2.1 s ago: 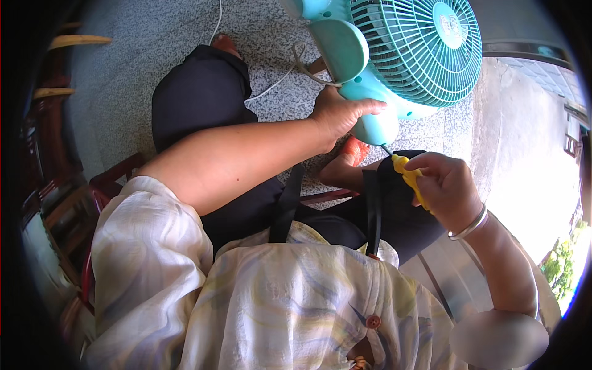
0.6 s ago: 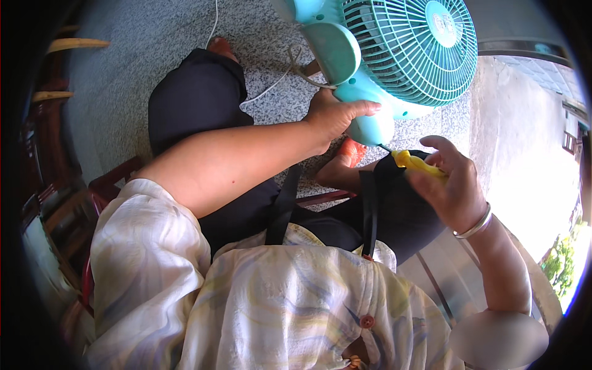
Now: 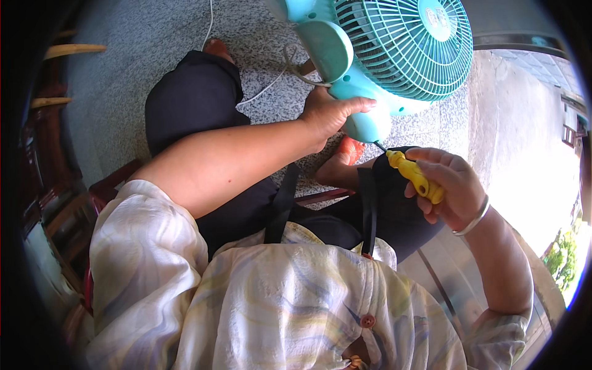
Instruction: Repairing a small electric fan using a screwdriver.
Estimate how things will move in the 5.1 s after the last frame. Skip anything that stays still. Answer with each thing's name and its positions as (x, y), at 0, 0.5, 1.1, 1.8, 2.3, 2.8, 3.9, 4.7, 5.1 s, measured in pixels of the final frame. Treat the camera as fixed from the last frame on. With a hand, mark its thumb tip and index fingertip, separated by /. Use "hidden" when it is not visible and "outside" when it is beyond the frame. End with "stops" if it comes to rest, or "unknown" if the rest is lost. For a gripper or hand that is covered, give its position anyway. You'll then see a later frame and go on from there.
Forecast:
turquoise electric fan: (388, 43) (389, 44) (391, 44) (381, 55) (377, 52) stops
yellow-handled screwdriver: (410, 171) (409, 164) (411, 171) (406, 174) (418, 172) stops
left hand: (372, 103)/(363, 92) (374, 103)/(364, 93) (372, 102)/(363, 92) (367, 100)/(359, 91) (362, 95)/(354, 89) stops
right hand: (418, 161)/(408, 157) (412, 172)/(414, 158) (418, 171)/(414, 155) (409, 188)/(417, 168) (410, 182)/(433, 167) (412, 189)/(429, 166) (412, 193)/(430, 168) (409, 191)/(428, 170) (410, 189)/(433, 162)

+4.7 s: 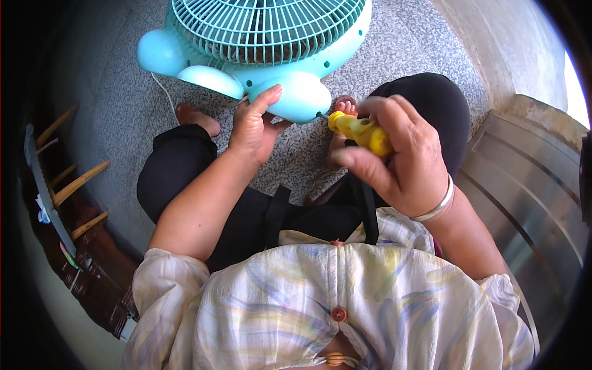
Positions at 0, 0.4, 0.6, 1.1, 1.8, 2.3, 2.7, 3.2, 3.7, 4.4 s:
yellow-handled screwdriver: (355, 129) (356, 124) (345, 142) (355, 132) (358, 125) (357, 132) (353, 131) (357, 133) (349, 130) (393, 133)
right hand: (359, 150)/(363, 114) (360, 146)/(359, 102) (360, 154)/(352, 105) (355, 145)/(355, 110) (359, 149)/(356, 110) (353, 148)/(356, 114) (356, 147)/(363, 122) (355, 159)/(359, 113) (368, 147)/(358, 129) (404, 146)/(405, 127)

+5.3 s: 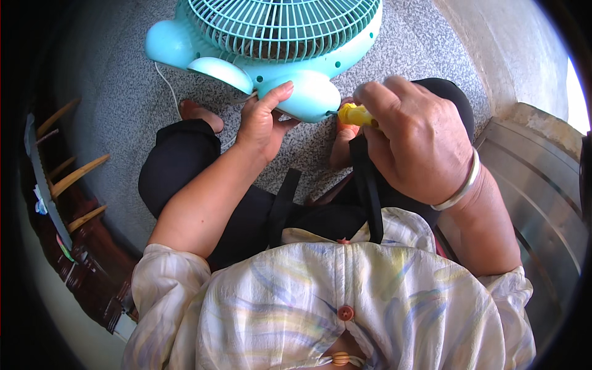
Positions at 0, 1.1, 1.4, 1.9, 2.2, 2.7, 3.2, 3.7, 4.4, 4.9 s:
yellow-handled screwdriver: (364, 116) (359, 124) (361, 115) (358, 112) (363, 114) (362, 122) (363, 122) (369, 115) (368, 121) (429, 116)
right hand: (378, 123)/(375, 101) (378, 135)/(364, 104) (361, 144)/(368, 97) (362, 133)/(372, 96) (378, 139)/(368, 100) (368, 137)/(368, 102) (370, 146)/(357, 107) (379, 128)/(373, 94) (381, 132)/(369, 110) (441, 118)/(446, 98)

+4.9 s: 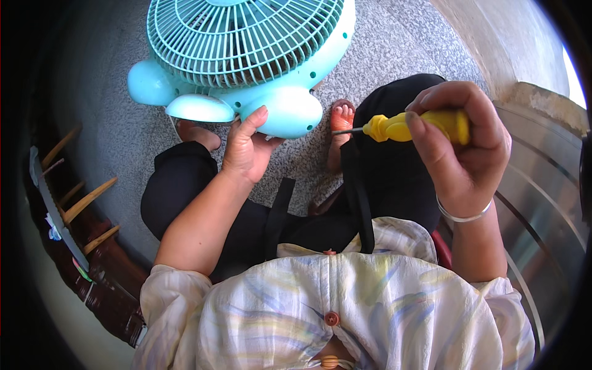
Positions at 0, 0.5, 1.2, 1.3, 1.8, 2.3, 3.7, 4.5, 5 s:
turquoise electric fan: (246, 46) (227, 41) (225, 47) (228, 47) (227, 51) (226, 51) (232, 43) (229, 43) (224, 45)
yellow-handled screwdriver: (402, 128) (271, 108) (248, 100) (240, 102) (252, 113) (248, 113) (260, 103) (259, 89) (257, 90)
left hand: (262, 108)/(265, 94) (289, 111)/(285, 95) (289, 108)/(284, 94) (290, 107)/(284, 95) (286, 109)/(284, 95) (291, 106)/(287, 97) (300, 100)/(293, 90) stops
right hand: (417, 128)/(420, 105) (292, 118)/(285, 93) (259, 104)/(245, 88) (249, 108)/(237, 87) (287, 128)/(256, 114) (285, 120)/(250, 110) (278, 119)/(267, 101) (253, 96)/(273, 85) (262, 107)/(261, 72)

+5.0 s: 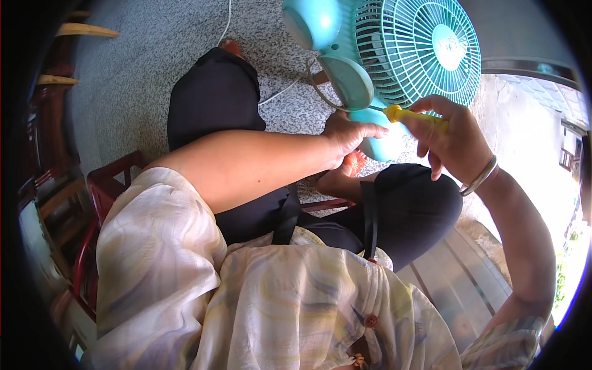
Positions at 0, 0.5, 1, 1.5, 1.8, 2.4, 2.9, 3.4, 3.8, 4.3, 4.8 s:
yellow-handled screwdriver: (407, 117) (407, 120) (408, 129) (412, 136) (418, 143) (454, 143) (459, 149) (458, 147) (471, 143) (471, 136) (475, 141)
left hand: (387, 133)/(378, 119) (385, 131)/(378, 121) (384, 132)/(378, 120) (375, 160)/(369, 141) (288, 80)/(286, 70) (348, 100)/(333, 97) (346, 98)/(335, 103) (341, 103)/(331, 104) (339, 104)/(329, 103) (333, 108)/(324, 105) (335, 108)/(326, 107)
right hand: (410, 133)/(413, 107) (421, 120)/(421, 112) (408, 142)/(409, 121) (425, 143)/(417, 129) (430, 153)/(424, 144) (458, 140)/(459, 140) (467, 149)/(474, 143) (463, 147)/(464, 149) (470, 150)/(477, 140) (468, 145)/(480, 133) (475, 145)/(486, 132)

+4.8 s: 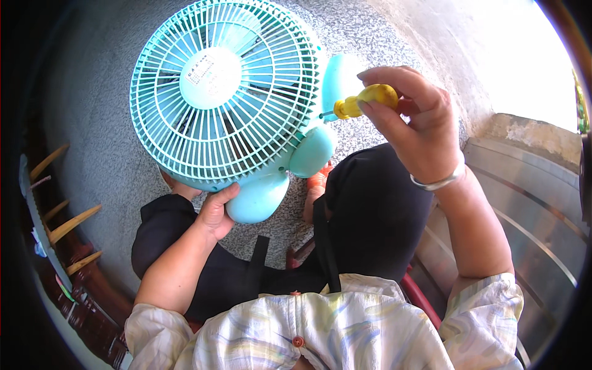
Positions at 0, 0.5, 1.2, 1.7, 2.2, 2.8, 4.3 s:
yellow-handled screwdriver: (360, 103) (359, 100) (361, 91) (360, 102) (355, 92) (355, 94) (395, 101)
right hand: (362, 110)/(367, 75) (363, 110)/(364, 62) (355, 95)/(367, 77) (359, 107)/(362, 70) (368, 104)/(370, 71) (352, 108)/(370, 67) (421, 107)/(429, 64)

